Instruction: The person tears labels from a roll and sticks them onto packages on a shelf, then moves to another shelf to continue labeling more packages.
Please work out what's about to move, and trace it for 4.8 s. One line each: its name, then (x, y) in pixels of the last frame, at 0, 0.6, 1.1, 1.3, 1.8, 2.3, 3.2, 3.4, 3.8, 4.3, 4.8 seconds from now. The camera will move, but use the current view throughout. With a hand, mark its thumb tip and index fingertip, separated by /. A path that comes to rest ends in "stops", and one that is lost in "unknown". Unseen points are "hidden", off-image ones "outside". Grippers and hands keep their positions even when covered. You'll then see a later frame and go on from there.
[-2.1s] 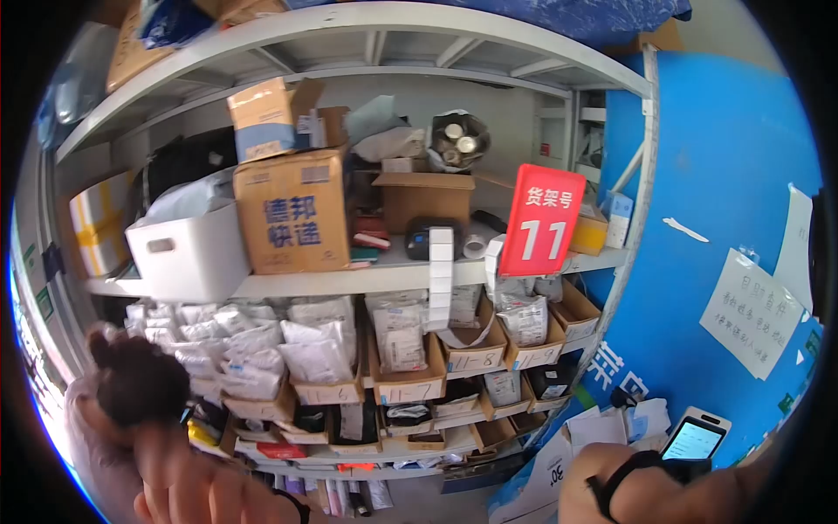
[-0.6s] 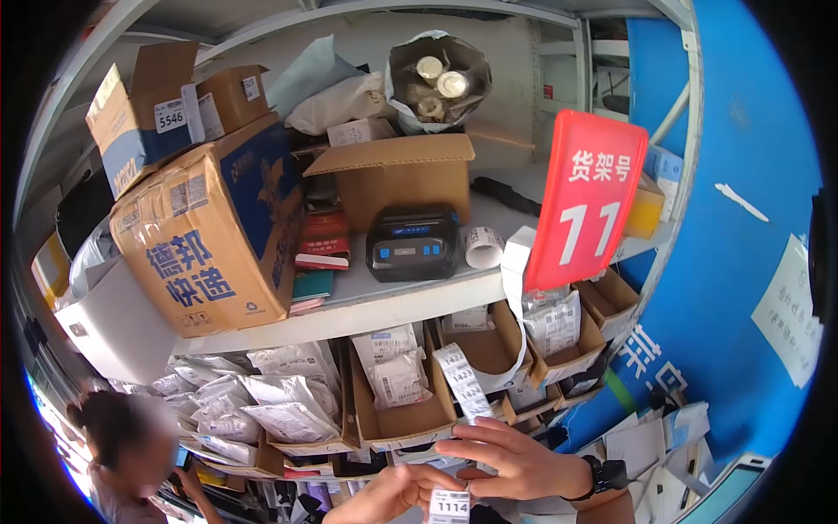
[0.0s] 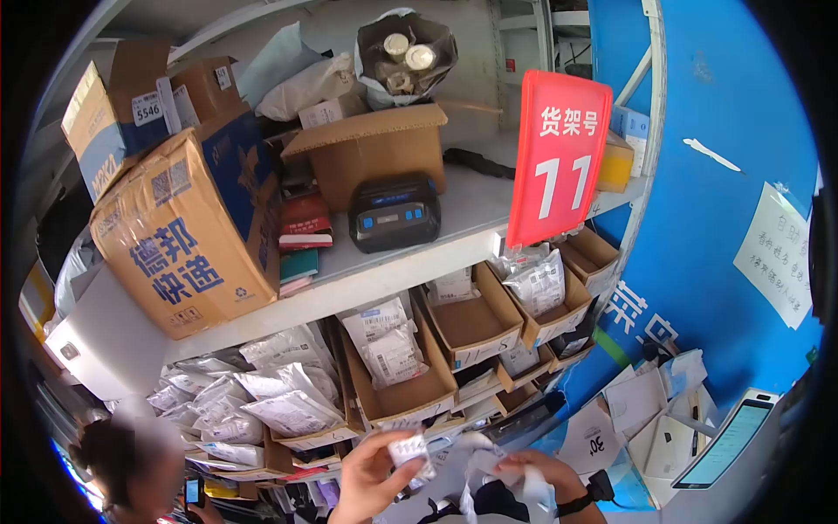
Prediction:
strip of numbered labels: (410, 453) (504, 386) (528, 355) (529, 347) (546, 309) (548, 295) (519, 309) (523, 317) (525, 315) (518, 334) (512, 299)
crinkled white mailer bag: (537, 282) (537, 282) (537, 282) (535, 285) (552, 297) (556, 303) stops
left hand: (413, 461)/(404, 426) (508, 400)/(501, 371) (518, 339)/(523, 349) (524, 334)/(526, 333) (545, 315)/(535, 295) (547, 300)/(539, 307) (509, 287)/(505, 276) (515, 279)/(505, 263) (522, 270)/(518, 281) (508, 266)/(503, 287) (509, 283)/(496, 265)
right hand: (506, 468)/(495, 467) (520, 392)/(516, 376) (563, 268)/(563, 264) (545, 272)/(552, 263) (562, 293)/(551, 290) (553, 285)/(549, 282) (528, 245)/(528, 233) (530, 246)/(527, 248) (526, 262)/(523, 261) (513, 238)/(511, 232) (520, 236)/(518, 228)

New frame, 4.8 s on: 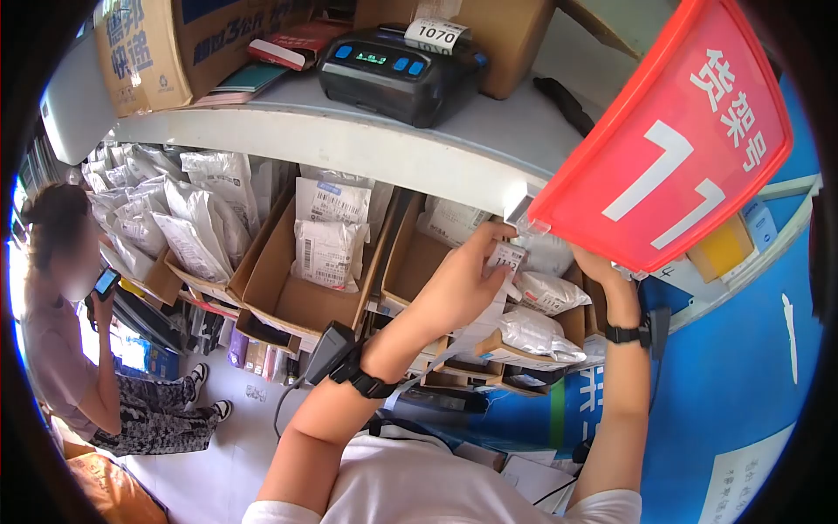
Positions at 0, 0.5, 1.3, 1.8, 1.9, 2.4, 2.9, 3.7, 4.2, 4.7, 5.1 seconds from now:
strip of numbered labels: (495, 291) (526, 291) (504, 274) (554, 280) (553, 275) (489, 313) (495, 279) (448, 357) (461, 345) (336, 374) (261, 383)
crinkled white mailer bag: (540, 334) (540, 334) (540, 334) (540, 334) (540, 334) (540, 334) (540, 334) (529, 293) (541, 285) stops
grey-white mailer bag: (545, 253) (536, 278) (536, 278) (536, 278) (536, 278) (536, 278) (536, 278) (536, 278) hidden hidden hidden
left hand: (508, 270)/(510, 237) (533, 275)/(509, 289) (501, 282)/(509, 245) (545, 285)/(545, 255) (552, 277)/(546, 259) (502, 260)/(500, 261) (495, 279)/(498, 242) (443, 363)/(453, 341) (448, 337)/(454, 326) (337, 372)/(342, 338) (254, 344)/(270, 364)
right hand: (564, 230)/(567, 220) (550, 265)/(547, 263) (597, 217)/(600, 211) (570, 280)/(558, 268) (563, 279)/(558, 266) (585, 195)/(593, 192) (585, 201)/(597, 192) (525, 335)/(523, 279) (548, 321)/(590, 286) (341, 371)/(343, 356) (321, 245)/(333, 246)

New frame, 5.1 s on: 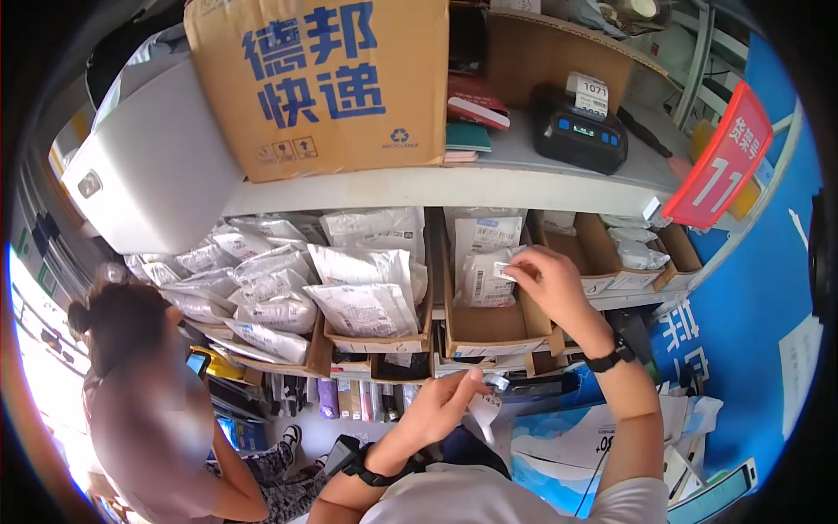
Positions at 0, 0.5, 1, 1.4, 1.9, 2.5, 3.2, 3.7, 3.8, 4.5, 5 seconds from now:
strip of numbered labels: (487, 403) (485, 334) (509, 300) (490, 346) (498, 344) (517, 308) (500, 343) (492, 311) (494, 313) (490, 335) (503, 295)
small white barcode mailer: (486, 279) (497, 301) (522, 326) stops
white mailer with blue logo: (487, 236) (487, 236) (487, 236) (487, 236) (485, 256) (520, 312) stops
white mailer with red stamp: hidden hidden hidden hidden hidden (490, 250) (480, 257) (476, 254) (475, 253) (467, 248) (467, 248)
left hand: (478, 372)/(481, 387) (485, 342)/(477, 314) (494, 305)/(492, 322) (471, 313)/(482, 332) (485, 323)/(481, 335) (508, 315)/(502, 299) (493, 315)/(495, 328) (497, 299)/(486, 278) (497, 299)/(488, 290) (483, 299)/(485, 313) (499, 293)/(488, 262)
right hand: (508, 271)/(515, 269) (506, 282)/(511, 273) (528, 244)/(528, 242) (505, 251)/(512, 248) (506, 257)/(516, 245) (527, 306)/(525, 297) (492, 225)/(500, 209) (508, 279)/(501, 283) (511, 288)/(507, 283) (490, 215)/(500, 190) (507, 263)/(496, 265)

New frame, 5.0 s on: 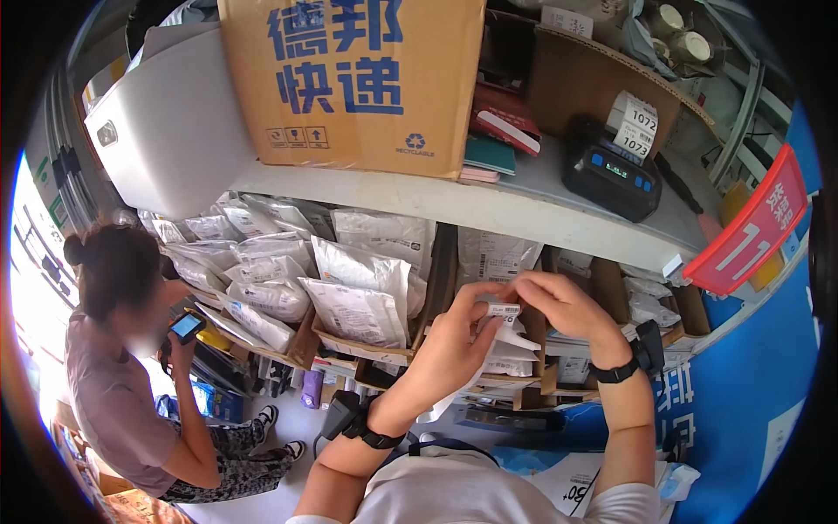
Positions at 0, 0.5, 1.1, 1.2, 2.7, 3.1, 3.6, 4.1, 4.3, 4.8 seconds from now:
strip of numbered labels: (501, 327) (485, 415) (396, 435) (387, 432) (328, 371) (341, 373) (337, 386) (339, 396) (333, 398) (331, 375)
large white mailer bag: (361, 267) (361, 267) (361, 267) (361, 267) (330, 271) (323, 314) (301, 320) (284, 321) (254, 313) (254, 313)
white mailer with yellow mark: hidden hidden hidden hidden hidden (254, 274) (254, 274) (254, 274) (322, 268) (304, 299)
left hand: (497, 324)/(492, 290) (463, 373)/(453, 390) (388, 404)/(396, 416) (379, 400)/(383, 411) (318, 361)/(325, 340) (335, 365)/(337, 347) (323, 364)/(323, 329) (332, 373)/(338, 326) (326, 375)/(337, 338) (326, 358)/(334, 336)
right hand: (512, 295)/(501, 294) (514, 354)/(513, 335) (470, 341)/(479, 301) (406, 352)/(413, 328) (363, 286)/(378, 271) (342, 369)/(341, 351) (354, 345)/(362, 334) (381, 281)/(393, 271) (398, 272)/(412, 247) (348, 353)/(342, 338)

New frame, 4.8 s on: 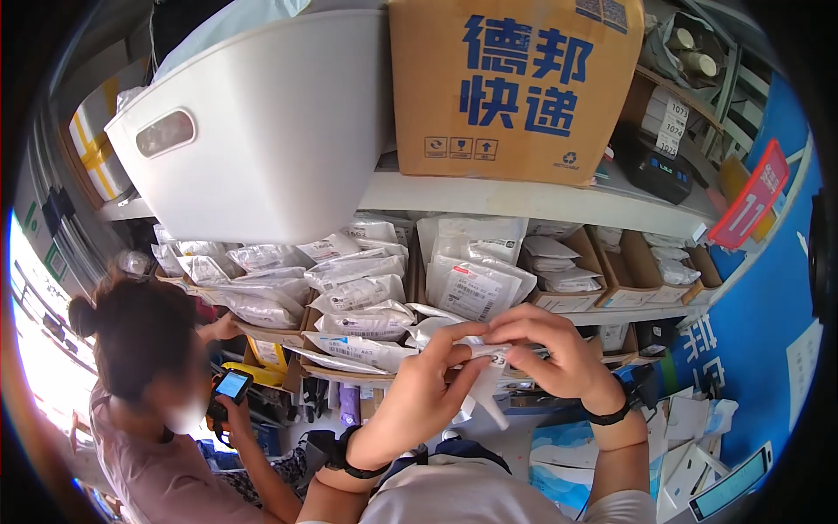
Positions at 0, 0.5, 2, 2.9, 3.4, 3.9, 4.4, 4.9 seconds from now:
strip of numbered labels: (487, 377) (488, 371) (493, 363) (489, 332) (495, 354) (454, 337) (505, 323) (490, 336)
translucent grey mailer bag: hidden (492, 260) (501, 274) (506, 284) (512, 295) (512, 295) hidden hidden
translucent white barcode mailer: hidden hidden (496, 244) (496, 244) (486, 251) (498, 284) hidden hidden
left hand: (478, 364)/(480, 341) (478, 352)/(473, 363) (493, 326)/(469, 334) (490, 309)/(489, 283) (481, 306)/(477, 319) (444, 295)/(454, 271) (497, 300)/(475, 305) (481, 296)/(480, 293)
right hand: (501, 352)/(493, 340) (524, 292)/(525, 290) (525, 275)/(528, 274) (507, 301)/(499, 286) (509, 234)/(523, 216) (516, 304)/(515, 289) (518, 284)/(516, 275) (511, 246)/(518, 210)

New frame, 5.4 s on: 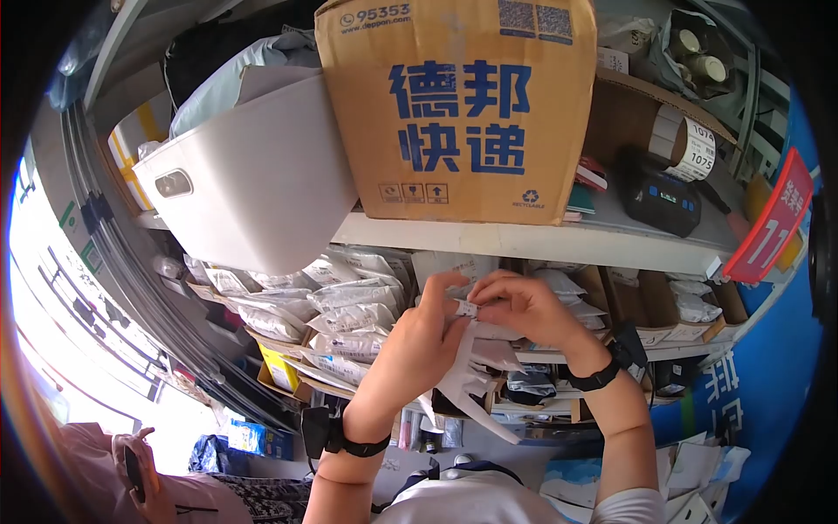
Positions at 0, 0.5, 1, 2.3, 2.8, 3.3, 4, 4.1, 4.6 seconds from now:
strip of numbered labels: (461, 360) (460, 371) (431, 353) (422, 347) (406, 451) (352, 442) (330, 446) (332, 444) (332, 436)
wide white mailer bag: (454, 266) (454, 266) (454, 266) (477, 312) (462, 293) hidden hidden hidden hidden
thin white mailer bag: (327, 376) (327, 376) (327, 376) (327, 376) (327, 376) (327, 376) (335, 364) (346, 360) (321, 391)
left hand: (464, 320)/(460, 279) (449, 307)/(445, 326) (429, 318)/(425, 281) (420, 304)/(416, 271) (375, 479)/(384, 469) (352, 436)/(358, 426) (321, 419)/(334, 431) (327, 423)/(335, 431) (335, 432)/(335, 424)
right hand: (485, 310)/(472, 302) (481, 254)/(485, 230) (473, 282)/(465, 268) (463, 278)/(465, 278) (461, 444)/(440, 429) (442, 361)/(440, 347) (349, 381)/(357, 372) (360, 367)/(375, 359) (336, 435)/(338, 424)

